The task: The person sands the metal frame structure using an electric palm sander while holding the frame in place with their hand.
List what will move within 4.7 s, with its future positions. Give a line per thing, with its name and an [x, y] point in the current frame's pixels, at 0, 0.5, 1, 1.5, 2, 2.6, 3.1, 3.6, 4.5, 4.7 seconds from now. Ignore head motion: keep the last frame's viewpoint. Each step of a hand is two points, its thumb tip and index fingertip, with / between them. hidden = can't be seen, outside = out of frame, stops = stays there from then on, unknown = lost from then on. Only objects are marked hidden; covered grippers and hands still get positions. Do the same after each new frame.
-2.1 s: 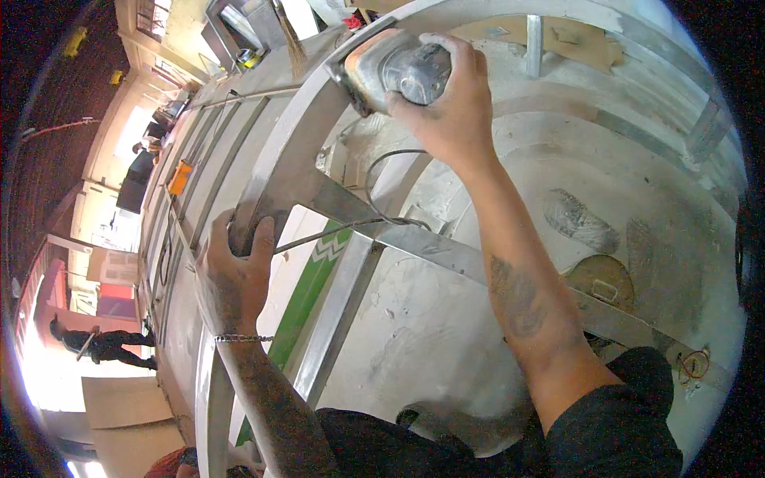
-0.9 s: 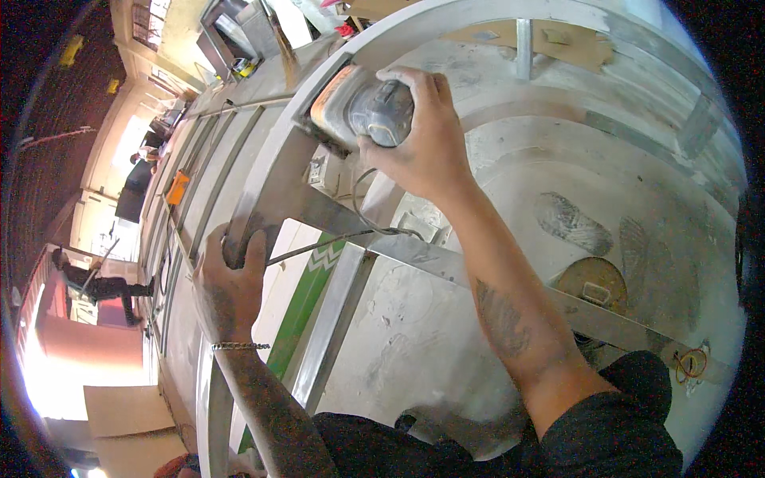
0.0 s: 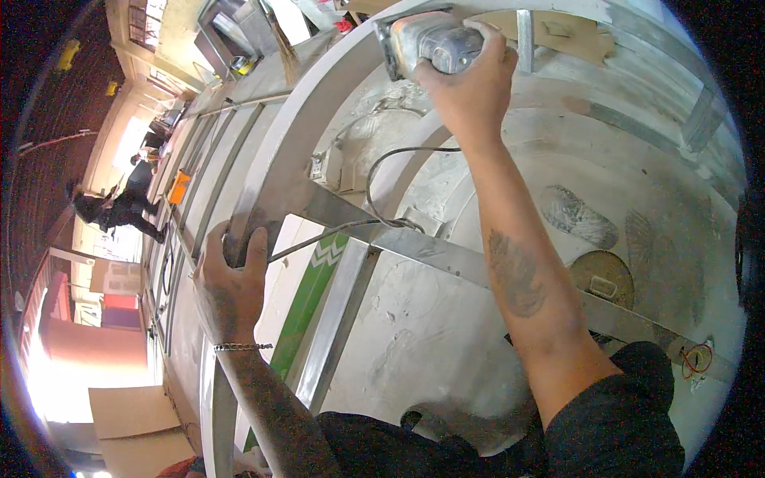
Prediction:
grey and orange electric palm sander: [428, 44] [373, 82] [341, 121] [344, 109] [386, 63] [449, 28] [426, 33] [364, 88] [408, 31] [434, 20]
right hand: [423, 60]/[472, 22] [379, 106]/[409, 46] [355, 149]/[371, 76] [357, 139]/[378, 64] [391, 89]/[419, 31] [448, 44]/[495, 11] [425, 46]/[471, 6] [371, 116]/[395, 49] [410, 53]/[451, 3] [430, 36]/outside

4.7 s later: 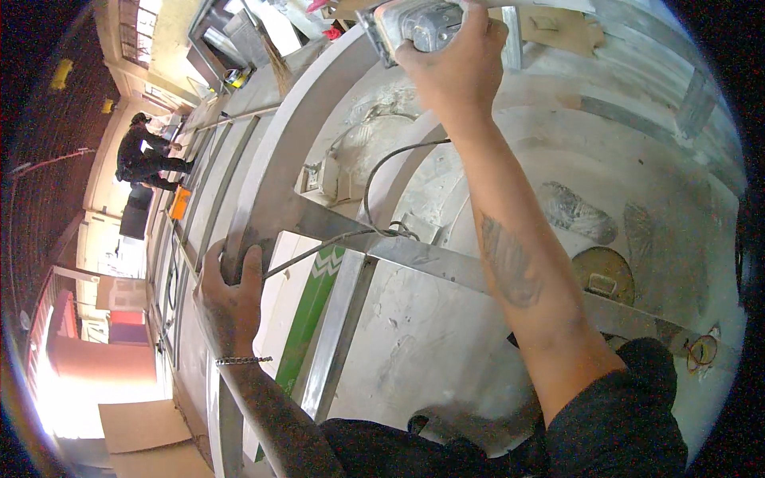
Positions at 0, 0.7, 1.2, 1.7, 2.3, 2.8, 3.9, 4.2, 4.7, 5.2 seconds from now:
grey and orange electric palm sander: [411, 26] [381, 54] [341, 91] [333, 100] [395, 42] [422, 37] [352, 97] [379, 61] [430, 33] [430, 34]
right hand: [409, 43]/[453, 0] [386, 68]/[428, 18] [347, 121]/[374, 51] [343, 125]/[364, 54] [397, 59]/[442, 9] [420, 50]/[477, 16] [359, 117]/[384, 55] [380, 83]/[419, 26] [427, 44]/[479, 8] [429, 44]/[482, 11]

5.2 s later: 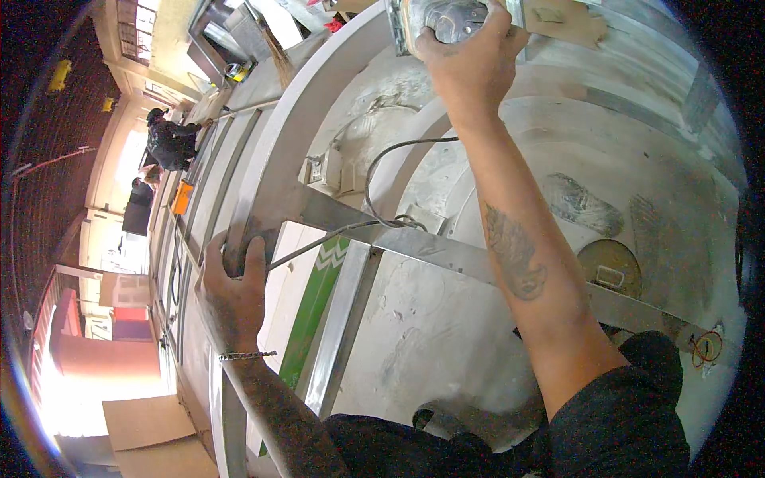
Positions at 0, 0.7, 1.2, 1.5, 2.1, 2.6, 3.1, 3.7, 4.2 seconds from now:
grey and orange electric palm sander: [436, 22] [366, 74] [396, 47] [369, 66] [384, 67] [385, 74] [355, 117] [390, 64] [446, 28]
right hand: [434, 32]/outside [369, 96]/[401, 34] [399, 60]/[445, 12] [366, 88]/[410, 25] [381, 84]/[430, 30] [381, 92]/[428, 41] [361, 141]/[390, 79] [387, 84]/[431, 33] [440, 39]/[494, 4]

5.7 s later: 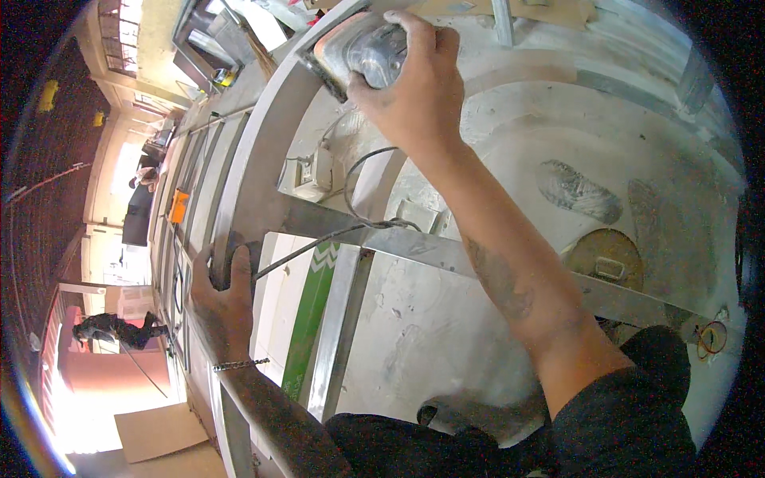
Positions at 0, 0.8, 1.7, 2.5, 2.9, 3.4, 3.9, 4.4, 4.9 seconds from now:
grey and orange electric palm sander: [355, 53] [379, 27] [351, 65] [406, 19] [417, 18] [361, 55] [376, 39] [362, 46] [356, 57]
right hand: [360, 77]/[394, 13] [383, 43]/outside [353, 85]/[393, 23] [406, 24]/outside [410, 24]/outside [367, 69]/[409, 16] [375, 51]/[423, 2] [361, 60]/[409, 4] [355, 76]/[402, 17]

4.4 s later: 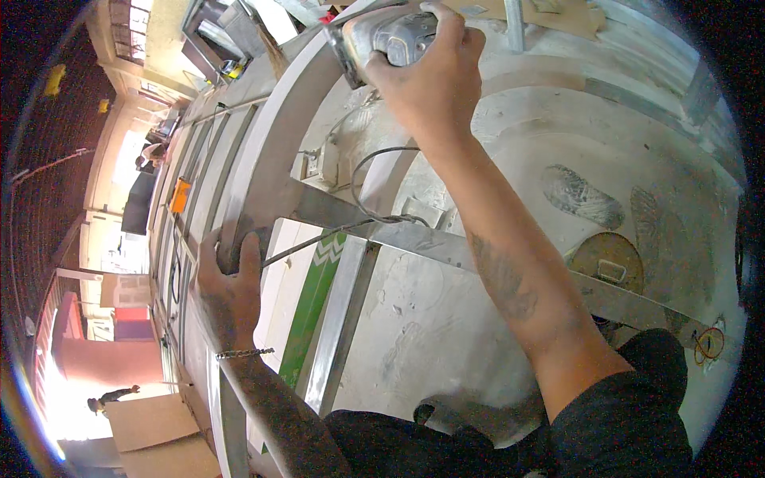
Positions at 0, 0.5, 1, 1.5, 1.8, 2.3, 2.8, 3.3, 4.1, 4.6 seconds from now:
grey and orange electric palm sander: [382, 41] [376, 51] [437, 13] [403, 27] [431, 14] [438, 12] [370, 49] [366, 54] [409, 19] [404, 28]
right hand: [381, 54]/[430, 3] [373, 69]/[423, 15] [431, 15]/outside [403, 34]/outside [429, 16]/outside [434, 17]/outside [375, 68]/[416, 12] [368, 75]/[408, 15] [412, 28]/outside [405, 36]/outside

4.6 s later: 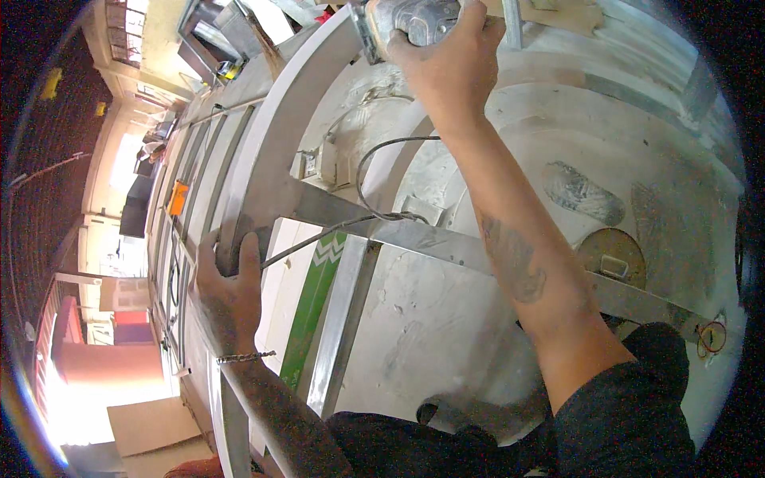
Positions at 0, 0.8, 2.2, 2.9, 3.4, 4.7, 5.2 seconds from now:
grey and orange electric palm sander: [405, 23] [327, 106] [301, 142] [248, 171] [277, 134] [327, 115] [294, 194]
left hand: [250, 233]/[223, 223] [254, 228]/[228, 226] [249, 240]/[224, 223] [259, 236]/[237, 227] [257, 239]/[238, 232] [247, 249]/[219, 225] [254, 249]/[224, 224]
right hand: [406, 31]/outside [336, 127]/[359, 48] [300, 153]/[337, 68] [227, 181]/[259, 77] [286, 134]/[282, 34] [333, 104]/[380, 57] [296, 203]/[342, 125]

